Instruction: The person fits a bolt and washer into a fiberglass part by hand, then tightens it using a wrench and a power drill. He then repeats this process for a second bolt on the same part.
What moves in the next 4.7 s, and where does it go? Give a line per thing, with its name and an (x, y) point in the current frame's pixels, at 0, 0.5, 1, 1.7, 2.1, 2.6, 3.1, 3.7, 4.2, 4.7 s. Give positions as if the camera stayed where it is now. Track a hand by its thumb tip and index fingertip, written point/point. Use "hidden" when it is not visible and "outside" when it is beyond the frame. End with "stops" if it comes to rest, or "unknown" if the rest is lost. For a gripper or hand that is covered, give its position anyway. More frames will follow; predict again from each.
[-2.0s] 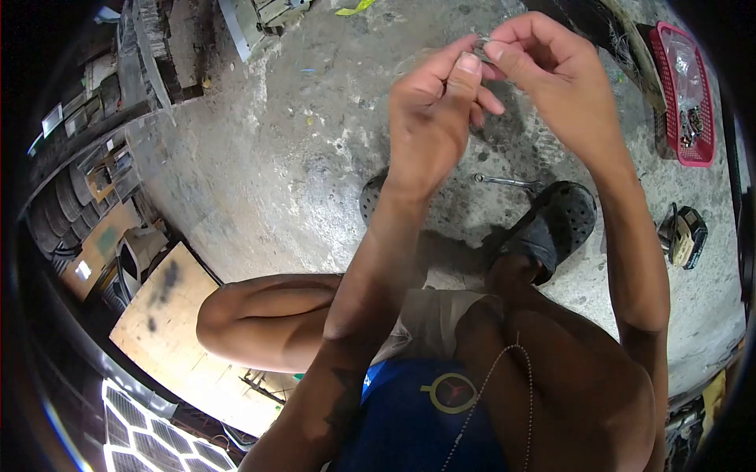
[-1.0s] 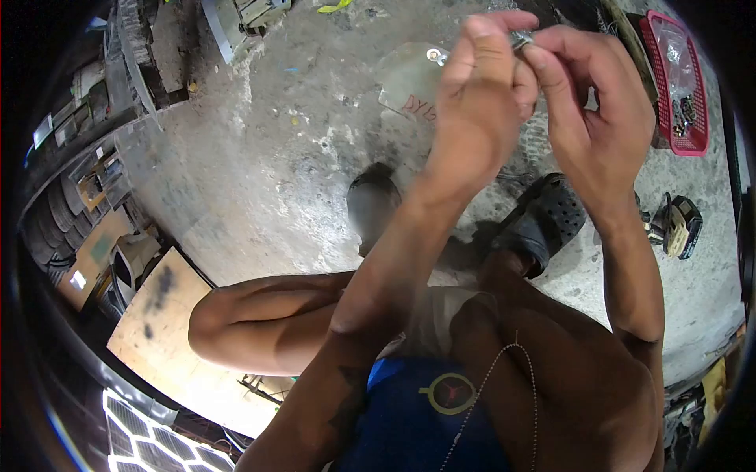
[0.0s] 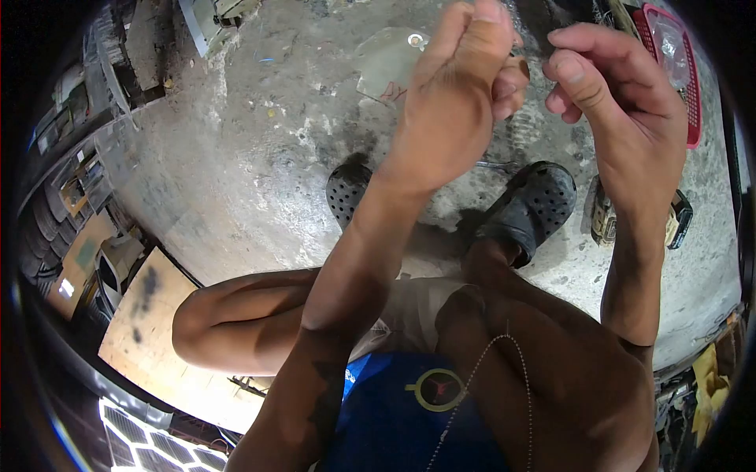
brass-colored bolt with washers: (531, 40) (541, 49) (545, 57) (531, 51) (545, 59) (556, 77) (577, 96) (573, 99) (582, 116) (589, 131)
left hand: (476, 8)/(508, 46) (512, 20)/(541, 57) (496, 28)/(538, 66) (535, 82)/(532, 41) (517, 95)/(518, 25) (529, 97)/outside (529, 118)/(561, 14) (546, 112)/(555, 27) (552, 142)/(602, 62) (545, 164)/(597, 86)
right hand: (567, 60)/(553, 35) (549, 63)/(538, 28) (550, 70)/(540, 44) (562, 67)/(549, 37) (567, 72)/(556, 43) (575, 82)/(566, 60) (587, 102)/(576, 84) (589, 119)/(591, 91) (589, 132)/(578, 130) (587, 148)/(596, 120)

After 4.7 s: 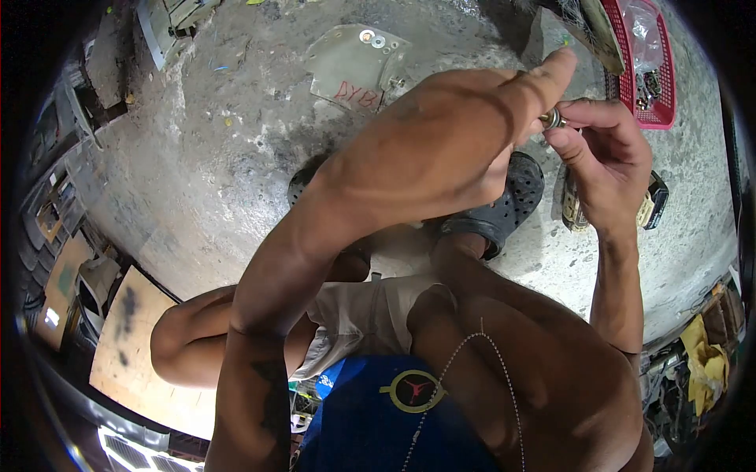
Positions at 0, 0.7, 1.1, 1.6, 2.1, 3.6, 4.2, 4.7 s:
brass-colored bolt with washers: (552, 119) hidden hidden (558, 126) (564, 148) hidden hidden hidden
left hand: (503, 158)/(559, 70) (517, 153)/(577, 81) (513, 162)/(546, 128) (517, 127)/(574, 62) (517, 148)/(597, 96) (560, 150)/(584, 102) (365, 59)/(368, 44) (383, 78)/(390, 64)
right hand: (551, 137)/(560, 107) (564, 140)/(553, 135) (563, 140)/(546, 150) (597, 121)/(565, 103) (580, 147)/(560, 125) (626, 114)/(605, 124) (400, 73)/(400, 82) (405, 82)/(407, 74)

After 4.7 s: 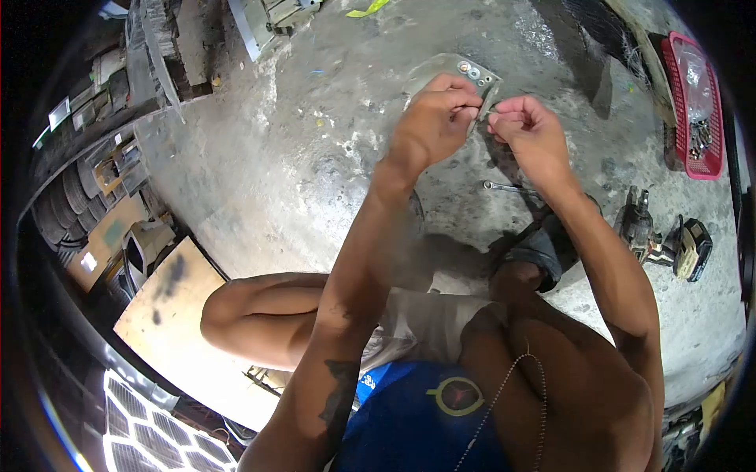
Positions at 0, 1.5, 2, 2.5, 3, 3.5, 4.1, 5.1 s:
brass-colored bolt: hidden (529, 105) (529, 105) (539, 105) (548, 105) (568, 111) (594, 120) (566, 126)
silver flat washer: (474, 73) hidden hidden (524, 122) (544, 105) (563, 110) (586, 117) (576, 139)
silver flat washer: (464, 67) (464, 67) (464, 67) (464, 67) (464, 67) (464, 67) hidden (569, 136)
left hand: (475, 109)/(481, 97) (462, 85)/(456, 76) (448, 71)/(442, 60) (521, 119)/(520, 107) (538, 109)/(531, 90) (551, 133)/(565, 120) (477, 83)/(479, 77) (545, 113)/(554, 106)
right hand: (493, 116)/(495, 109) (541, 114)/(533, 110) (539, 115)/(541, 118) (566, 90)/(563, 80) (556, 112)/(554, 105) (570, 134)/(568, 126) (591, 126)/(582, 106) (581, 143)/(586, 128)

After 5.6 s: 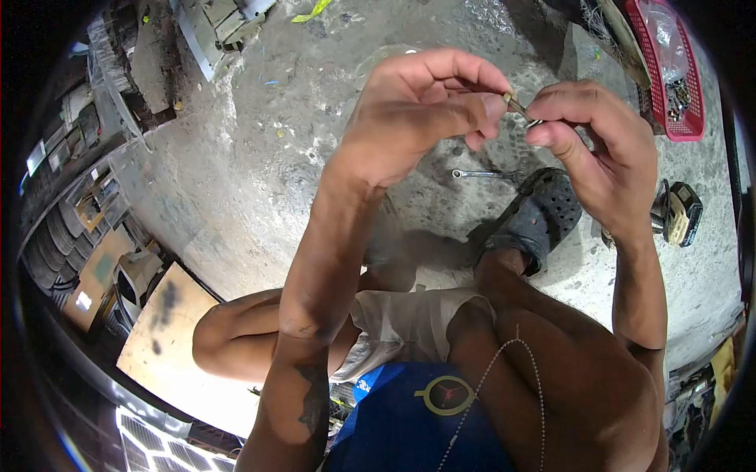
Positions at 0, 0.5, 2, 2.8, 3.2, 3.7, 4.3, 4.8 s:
brass-colored bolt: (520, 110) (535, 119) hidden hidden hidden hidden hidden hidden
gray-green fiberglass part: (400, 87) (400, 87) (429, 112) (443, 218) (457, 218) (454, 225) (463, 229) (483, 222)
cordless power drill: (671, 214) (671, 214) (637, 216) (640, 246) (641, 268) (646, 260) (655, 245) (655, 241)
left hand: (489, 104)/(502, 83) (499, 111)/(509, 87) (414, 93)/(421, 62) (450, 183)/(486, 154) (473, 180)/(492, 158) (480, 194)/(494, 170) (483, 211)/(500, 172) (497, 208)/(509, 172)
right hand: (533, 132)/(536, 112) (553, 128)/(542, 111) (633, 233)/(633, 173) unknown

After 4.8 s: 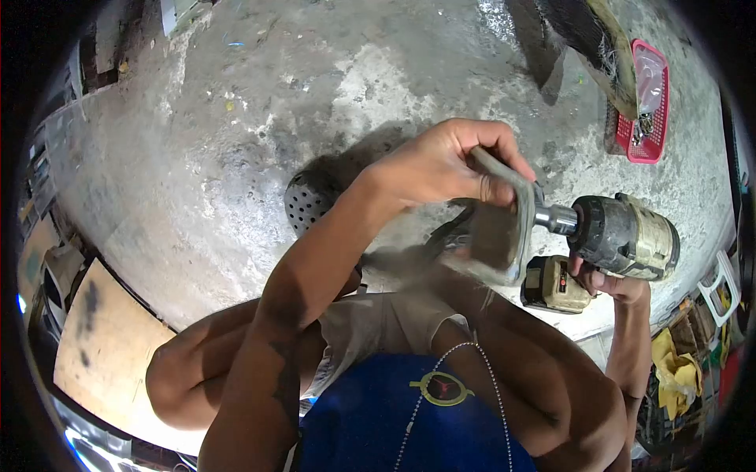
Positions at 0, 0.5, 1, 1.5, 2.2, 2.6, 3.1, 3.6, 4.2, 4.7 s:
gray-green fiberglass part: (503, 219) (497, 165) (494, 168) (491, 170) (495, 165) (491, 161) (527, 185) (525, 186) (512, 163) (501, 174)
silver combination wrench: (453, 173) (453, 173) (475, 192) (444, 195) (490, 236) (499, 233) (516, 162) (558, 146) (487, 125) (473, 151)
cordless power drill: (617, 244) (580, 199) (581, 197) (580, 194) (584, 191) (586, 190) (589, 190) (590, 186) (585, 186) (577, 193)
left hand: (505, 207)/(521, 173) (504, 163)/(523, 128) (461, 183)/(471, 153) (434, 196)/(437, 192) (484, 216)/(497, 207) (485, 212)/(500, 210) (489, 154)/(533, 167) (545, 135)/(546, 132) (445, 66)/(475, 120) (454, 101)/(468, 156)
right hand: (588, 287)/(583, 236) (577, 217)/(551, 197) (577, 217)/(553, 196) (578, 217)/(552, 196) (581, 211)/(556, 195) (579, 214)/(563, 199) (584, 214)/(565, 195) (581, 211)/(563, 193) (572, 214)/(557, 202) (563, 234)/(553, 212)

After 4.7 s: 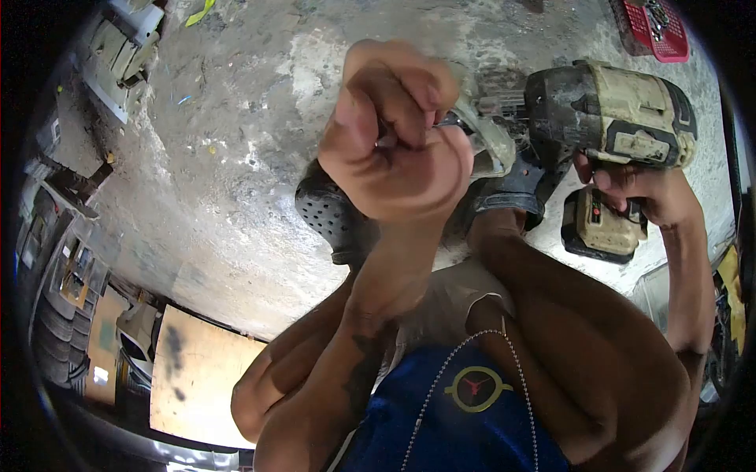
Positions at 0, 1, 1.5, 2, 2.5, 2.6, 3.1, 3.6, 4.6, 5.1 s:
gray-green fiberglass part: (484, 136) (446, 79) (433, 82) (458, 66) (516, 57) (520, 56) (519, 60) (530, 54) (475, 44) (466, 41)
silver combination wrench: (413, 130) (361, 121) (363, 105) (340, 91) (418, 92) (425, 83) (429, 71) (430, 93) (440, 135) (435, 127)
cordless power drill: (608, 124) (593, 103) (580, 109) (603, 97) (645, 104) (646, 102) (647, 103) (652, 106) (639, 93) (633, 92)
left hand: (325, 94)/(409, 141) (314, 94)/(383, 122) (345, 78)/(376, 104) (358, 70)/(366, 66) (399, 67)/(421, 63) (417, 67)/(438, 62) (428, 58)/(461, 59) (440, 68)/(469, 72) (457, 87)/(461, 94) (453, 79)/(454, 93)
right hand: (601, 186)/(585, 154) (590, 166)/(577, 151) (565, 169)/(555, 137) (583, 140)/(569, 115) (632, 146)/(607, 96) (635, 146)/(608, 99) (632, 146)/(606, 100) (637, 149)/(609, 99) (627, 153)/(600, 101) (621, 154)/(595, 102)

